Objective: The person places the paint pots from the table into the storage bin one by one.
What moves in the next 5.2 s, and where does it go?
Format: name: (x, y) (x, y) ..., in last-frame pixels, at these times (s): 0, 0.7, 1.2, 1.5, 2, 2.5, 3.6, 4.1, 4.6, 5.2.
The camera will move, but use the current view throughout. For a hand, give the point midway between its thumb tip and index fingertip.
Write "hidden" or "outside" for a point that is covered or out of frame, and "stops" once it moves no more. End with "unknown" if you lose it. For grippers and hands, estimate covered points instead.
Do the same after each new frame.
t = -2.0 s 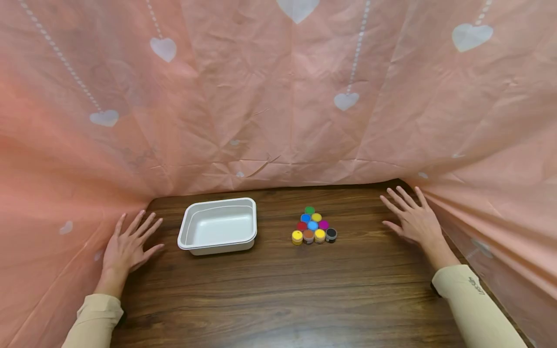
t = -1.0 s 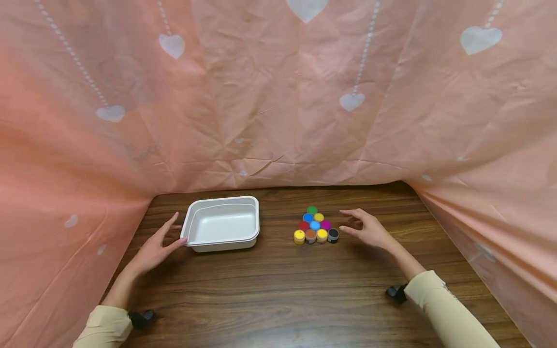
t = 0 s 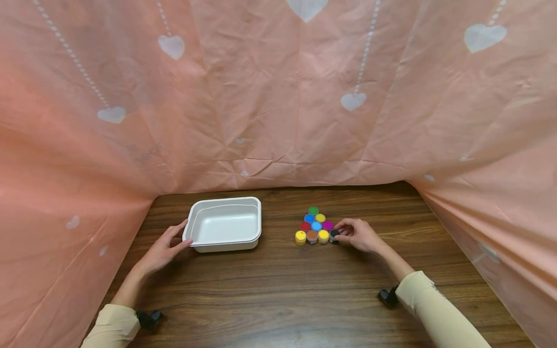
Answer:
white plastic storage bin: (223, 224) (224, 224) (224, 225) (225, 224) (229, 226) (234, 229) (242, 234) stops
black paint pot: (334, 236) (335, 235) (335, 235) (335, 230) (321, 218) (292, 212) (234, 213) (227, 220) (226, 226) (226, 230)
left hand: (195, 230) (195, 229) (195, 229) (196, 230) (200, 232) (205, 235) (212, 239) stops
right hand: (340, 234) (340, 234) (341, 233) (342, 228) (328, 217) (298, 210) (240, 212) (232, 218) (231, 225) (231, 229)

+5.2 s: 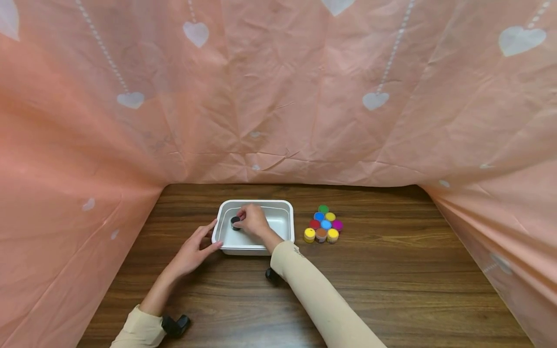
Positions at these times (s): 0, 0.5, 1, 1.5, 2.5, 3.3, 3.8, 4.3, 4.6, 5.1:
right hand: (240, 221) (240, 220) (243, 219) (262, 209) (334, 223) (338, 234) (338, 237) (338, 238) (339, 237) (339, 229)

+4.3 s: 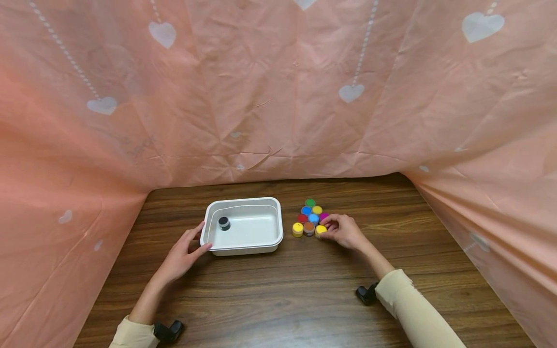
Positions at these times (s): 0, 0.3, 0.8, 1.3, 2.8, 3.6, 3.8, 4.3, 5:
bright yellow paint pot: (321, 231) (321, 230) (320, 223) (303, 212) (237, 216) (228, 227) (228, 229) (227, 230) (223, 231)
right hand: (326, 231) (327, 229) (326, 222) (310, 211) (242, 215) (232, 227) stops

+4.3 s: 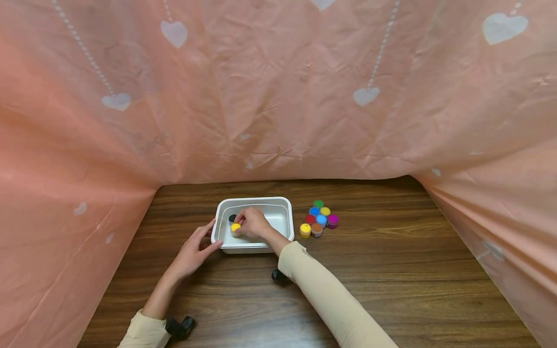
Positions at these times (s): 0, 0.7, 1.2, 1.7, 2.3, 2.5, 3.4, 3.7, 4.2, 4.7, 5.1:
right hand: (240, 229) (240, 229) (240, 229) (246, 221) (298, 205) (318, 202) (341, 211) (338, 213) stops

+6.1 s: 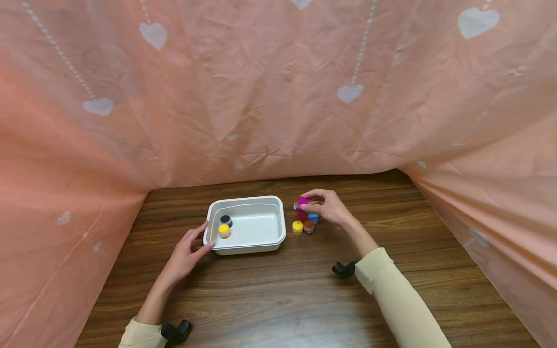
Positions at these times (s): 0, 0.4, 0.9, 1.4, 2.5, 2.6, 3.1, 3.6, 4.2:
magenta paint pot: (302, 204) (278, 207) (255, 214) (232, 225) (229, 237) (229, 238) stops
right hand: (305, 202) (282, 205) (258, 213) (235, 224) (232, 239) stops

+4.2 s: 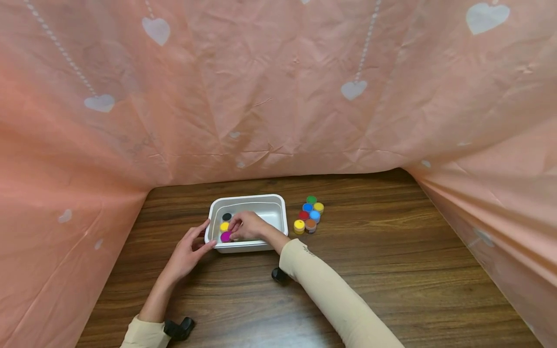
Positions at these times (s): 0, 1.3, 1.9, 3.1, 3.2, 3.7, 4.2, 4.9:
mustard yellow paint pot: (319, 207) (319, 207) (319, 207) (319, 207) (319, 207) (320, 202) (306, 199) (269, 200)
right hand: (234, 236) (321, 193) (326, 202) (324, 206) (325, 206) (326, 200) (311, 196) (275, 197)

